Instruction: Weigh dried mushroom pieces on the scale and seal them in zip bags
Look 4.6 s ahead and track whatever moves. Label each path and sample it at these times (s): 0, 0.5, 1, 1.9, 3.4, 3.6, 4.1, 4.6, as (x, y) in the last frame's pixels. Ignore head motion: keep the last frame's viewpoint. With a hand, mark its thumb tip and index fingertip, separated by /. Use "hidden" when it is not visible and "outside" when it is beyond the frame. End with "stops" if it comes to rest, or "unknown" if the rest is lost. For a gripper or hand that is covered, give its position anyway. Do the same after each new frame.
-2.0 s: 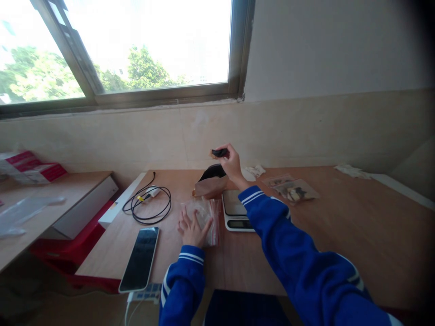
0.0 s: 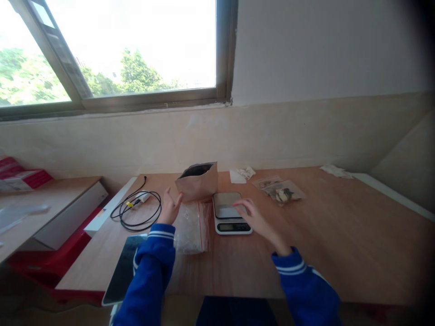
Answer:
clear zip bag for pale mushroom pieces: (285, 193) (285, 193) (285, 193) hidden (228, 224) (231, 225) (234, 226) (230, 228)
handful of pale dried mushroom pieces: (284, 194) (284, 194) (284, 194) hidden (230, 229) (233, 230) (236, 230) (232, 232)
left hand: (180, 196)/(173, 189) (191, 215)/(192, 199) (191, 233)/(193, 219) (199, 239)/(203, 233) (229, 236)/(229, 241) (231, 236)/(233, 237) (233, 235)/(234, 238) (234, 241)/(235, 249)
right hand: (237, 208)/(233, 207) (264, 251)/(257, 252) (282, 250)/(277, 251) unknown

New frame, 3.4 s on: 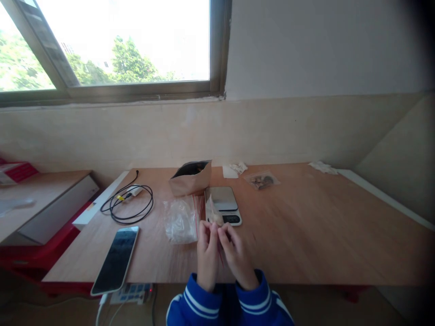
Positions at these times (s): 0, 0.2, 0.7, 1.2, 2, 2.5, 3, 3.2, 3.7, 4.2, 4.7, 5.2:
clear zip bag for pale mushroom pieces: (214, 214) (217, 215) (220, 216) (216, 218) (213, 219) (219, 233) (220, 230) (222, 226) (204, 205) (196, 214) (191, 217) (186, 213)
handful of pale dried mushroom pieces: (216, 218) (219, 220) (222, 220) (218, 222) (215, 223) (218, 231) (219, 228) (220, 226) (202, 211) (194, 211) (182, 200) (183, 163)
left hand: (217, 226)/(218, 231) (219, 226)/(221, 228) (220, 225)/(222, 228) (221, 230)/(222, 238) (217, 229)/(217, 231) (192, 225)/(193, 239) (213, 230)/(228, 229) (211, 226)/(221, 224) (197, 208)/(201, 205) (193, 212)/(198, 210) (192, 211)/(195, 206) (192, 211)/(194, 208)
right hand: (220, 230)/(217, 239) (220, 232)/(216, 240) (219, 234)/(213, 219) (219, 235)/(212, 231) (216, 233)/(209, 227) (246, 228)/(246, 243) (243, 229)/(235, 240) (256, 234)/(245, 261) (200, 211)/(200, 199) (195, 219)/(193, 203) (188, 206)/(185, 185) (184, 164)/(181, 157)

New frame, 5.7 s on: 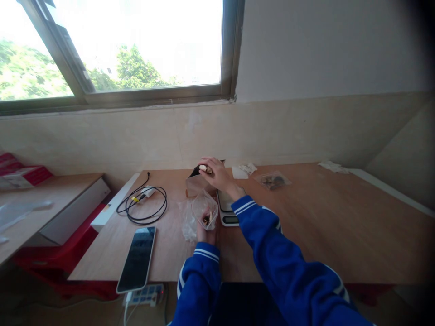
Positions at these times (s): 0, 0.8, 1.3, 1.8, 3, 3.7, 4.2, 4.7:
clear zip bag for pale mushroom pieces: (205, 211) (206, 211) (206, 211) (210, 217) (215, 218) (221, 211) stops
small bunch of dried mushroom slices: (208, 220) (208, 220) (207, 219) (210, 218) hidden (220, 214) (224, 214) (226, 209)
right hand: (201, 171)/(198, 165) (198, 184)/(197, 174) (197, 167)/(193, 166) (205, 194)/(198, 196) (212, 229)/(209, 223) (219, 212)/(215, 212) (221, 212)/(218, 211) (222, 208)/(221, 208)

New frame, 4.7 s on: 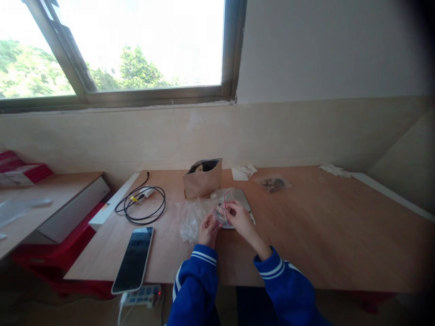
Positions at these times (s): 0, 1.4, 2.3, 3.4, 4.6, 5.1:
clear zip bag for pale mushroom pieces: (221, 211) (208, 212) (209, 213) (208, 211) (205, 215) (199, 220)
small bunch of dried mushroom slices: (225, 211) (229, 197) (214, 152) (216, 158) (217, 148) (213, 140)
brown dried mushroom piece: hidden (225, 199) (208, 156) (162, 220) stops
right hand: (221, 210)/(220, 210) (227, 197)/(229, 198) (213, 155)/(214, 154) (218, 159)/(219, 157) (218, 147)/(219, 147) (214, 139)/(215, 139)

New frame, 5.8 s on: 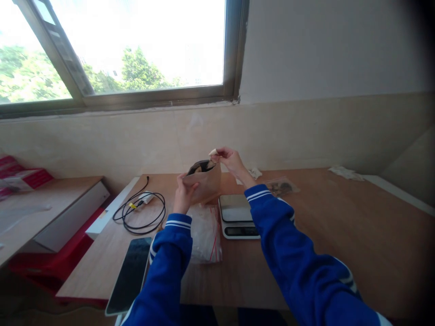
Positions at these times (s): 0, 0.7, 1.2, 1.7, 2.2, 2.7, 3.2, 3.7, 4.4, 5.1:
small bunch of dried mushroom slices: (213, 155) (209, 165) (207, 172) hidden hidden hidden hidden hidden hidden hidden
brown dried mushroom piece: hidden hidden hidden (169, 228) (185, 155) (210, 161) (211, 169) hidden hidden hidden
left hand: (199, 184)/(187, 174) (187, 188)/(181, 178) (162, 229)/(162, 225) (164, 233)/(170, 228) (181, 160)/(186, 153) (206, 164)/(212, 162) (206, 169)/(211, 169) (177, 186)/(177, 179) (191, 217)/(192, 213) (204, 226)/(200, 222)
right hand: (212, 156)/(213, 152) (212, 166)/(209, 168) (208, 175)/(207, 175) (208, 176)/(205, 164) (208, 177)/(216, 155) (218, 185)/(224, 166) (218, 191)/(222, 173) (217, 210)/(216, 214) (214, 211)/(215, 202) (221, 216)/(223, 208)

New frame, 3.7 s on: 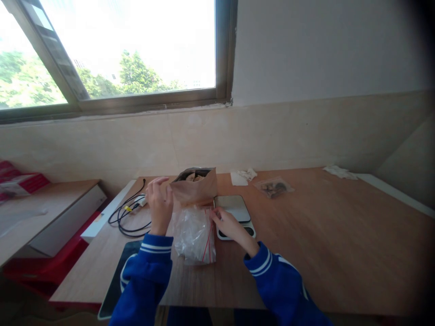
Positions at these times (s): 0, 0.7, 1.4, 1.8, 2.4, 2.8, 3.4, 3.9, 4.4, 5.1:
left hand: (170, 189)/(170, 182) (184, 219)/(186, 216) (197, 228)/(194, 224) (198, 225)/(195, 229) (198, 227)/(192, 224) (185, 218)/(178, 216) (183, 225)/(183, 216) (189, 224)/(184, 214) (194, 225)/(187, 212) (190, 223)/(182, 213)
right hand: (211, 212)/(210, 216) (207, 213)/(209, 204) (214, 217)/(217, 210) (210, 232)/(210, 220) (214, 242)/(208, 230) (205, 236)/(198, 220) (198, 239)/(195, 222) (220, 236)/(216, 230) (213, 246)/(212, 233) (206, 242)/(202, 228)

